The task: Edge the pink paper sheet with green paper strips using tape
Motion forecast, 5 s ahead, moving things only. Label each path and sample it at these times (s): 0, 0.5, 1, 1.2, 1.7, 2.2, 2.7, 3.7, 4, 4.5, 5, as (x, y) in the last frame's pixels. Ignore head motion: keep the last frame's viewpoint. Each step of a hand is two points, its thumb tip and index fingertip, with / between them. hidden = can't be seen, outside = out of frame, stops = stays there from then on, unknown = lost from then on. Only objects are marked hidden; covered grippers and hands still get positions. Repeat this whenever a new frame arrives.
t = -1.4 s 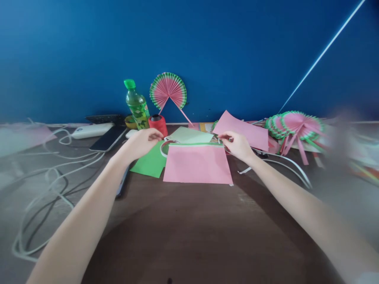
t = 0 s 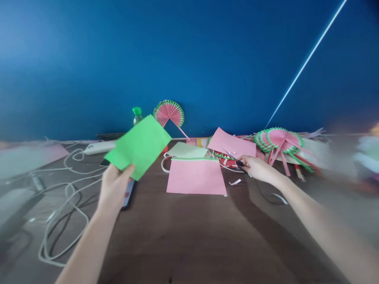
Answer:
bright green paper sheet: (162, 166) (166, 159) (172, 158) (175, 157) (174, 158) (176, 158) (176, 158) (181, 159) (182, 159) (184, 158) (182, 151)
black-handled scissors: (238, 163) (210, 173) (193, 181) (193, 181) (193, 181) (193, 181) (193, 180) (198, 180) (198, 180) (199, 178) (199, 173)
right hand: (244, 166)/(236, 162) (205, 180)/(207, 171) (182, 186)/(186, 184) (183, 186)/(187, 184) (184, 187)/(188, 185) (184, 186)/(188, 184) (183, 188)/(189, 186) (188, 180)/(192, 182) (188, 181)/(195, 183) (191, 178)/(195, 181) (191, 178)/(195, 180)

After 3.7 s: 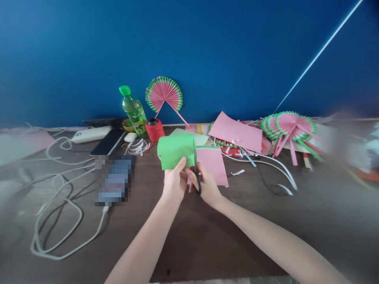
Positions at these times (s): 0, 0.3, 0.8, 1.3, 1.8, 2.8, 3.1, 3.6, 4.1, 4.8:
bright green paper sheet: (176, 151) (178, 150) (179, 149) (177, 141) (178, 147) (179, 151) (179, 151) (180, 153) (181, 156) (182, 158)
black-handled scissors: (197, 173) (197, 173) (198, 171) (198, 165) (198, 166) (199, 167) (199, 172) (200, 170) stops
left hand: (188, 158)/(184, 158) (189, 158)/(188, 160) (170, 149)/(177, 146) (176, 142)/(175, 135) (177, 151)/(176, 142) (176, 151)/(176, 147) (174, 147)/(175, 144) (178, 151)/(179, 147) (179, 153)/(180, 150) (181, 155)/(181, 152)
right hand: (186, 173)/(191, 174) (186, 173)/(193, 176) (188, 171)/(193, 174) (189, 171)/(193, 172) (192, 174)/(194, 174) (191, 174)/(195, 175) (192, 176)/(194, 175) (194, 174)/(197, 175) stops

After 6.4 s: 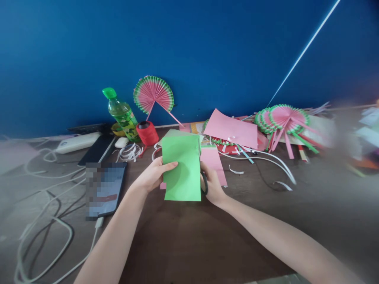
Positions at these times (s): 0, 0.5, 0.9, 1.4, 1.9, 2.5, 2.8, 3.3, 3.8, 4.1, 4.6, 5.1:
bright green paper sheet: (182, 167) (182, 169) (182, 169) (183, 171) (183, 171) (183, 174) (183, 174) (158, 154) (145, 155) (146, 155) (146, 155) (147, 152)
black-handled scissors: (203, 175) (203, 175) (203, 175) (204, 175) (203, 173) (204, 172) (204, 172) (196, 168) (235, 157) (244, 164) (244, 161) (254, 157)
long green paper strip: hidden hidden hidden hidden hidden hidden hidden (192, 162) (192, 162) (195, 156) (196, 169) (182, 183)
left hand: (179, 165)/(180, 163) (180, 166)/(180, 164) (180, 166)/(180, 165) (180, 167)/(181, 167) (181, 168)/(181, 167) (182, 169)/(184, 162) (182, 168)/(184, 162) (155, 154)/(155, 149) (135, 156)/(123, 140) (185, 168)/(190, 159) (187, 187)/(195, 179) (152, 163)/(157, 160)
right hand: (192, 170)/(193, 173) (192, 171)/(192, 173) (194, 170)/(194, 174) (194, 171)/(195, 174) (194, 171)/(195, 174) (194, 170)/(195, 172) (196, 173)/(194, 172) (186, 172)/(192, 176) (230, 166)/(233, 151) (249, 169)/(241, 154) (248, 169)/(242, 155) (258, 156)/(255, 143)

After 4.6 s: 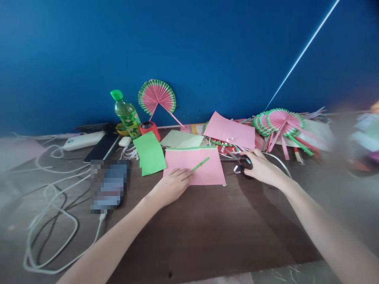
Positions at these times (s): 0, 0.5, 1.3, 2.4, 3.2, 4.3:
bright green paper sheet: (150, 153) (150, 149) (150, 150) (170, 129) (176, 131) (176, 132)
black-handled scissors: (242, 161) (250, 157) (226, 160) (198, 159) stops
long green paper strip: (196, 167) (182, 180) stops
left hand: (187, 183)/(194, 177) (154, 160)/(159, 157) (140, 136)/(137, 134) (154, 134)/(151, 127) (159, 136)/(157, 129) (161, 139)/(159, 129)
right hand: (245, 168)/(239, 155) (254, 156)/(251, 143) (225, 167)/(220, 158) (200, 165)/(194, 163) (200, 163)/(192, 159) (202, 162)/(195, 161)

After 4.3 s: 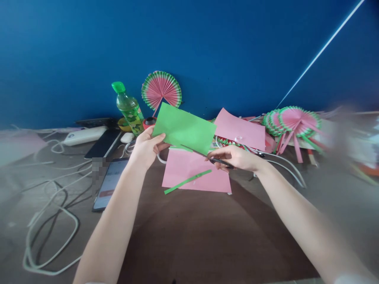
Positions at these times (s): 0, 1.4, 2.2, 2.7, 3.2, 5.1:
bright green paper sheet: (184, 129) (188, 142) (184, 121) (186, 123) (183, 127) (183, 130)
black-handled scissors: (209, 159) (216, 164) (203, 151) (204, 150) (202, 151) hidden
left hand: (166, 136)/(165, 125) (175, 152)/(175, 140) (178, 139)/(175, 130) (183, 140)/(179, 130) (181, 141)/(177, 129) (174, 142)/(175, 134)
right hand: (212, 163)/(203, 161) (221, 170)/(212, 169) (204, 160)/(201, 155) stops

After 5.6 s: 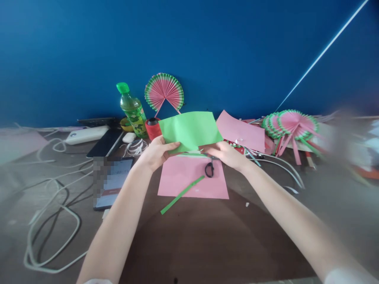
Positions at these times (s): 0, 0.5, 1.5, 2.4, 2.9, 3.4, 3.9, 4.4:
bright green paper sheet: (189, 132) (177, 134) (153, 139) stops
black-handled scissors: (210, 166) (215, 172) (233, 161) stops
long green paper strip: (182, 193) (182, 193) (203, 178) (188, 180) (187, 180) (188, 180) (188, 180) (193, 180)
short green paper strip: hidden (207, 167) (209, 186) (212, 179) (212, 178) (212, 179) (212, 178) (216, 178)
right hand: (204, 149)/(200, 153) (210, 164)/(211, 170) (213, 183)/(209, 183) (212, 175)/(219, 182) (211, 176)/(218, 180) (214, 176)/(217, 176) (214, 175)/(217, 176) (217, 165)/(218, 168)

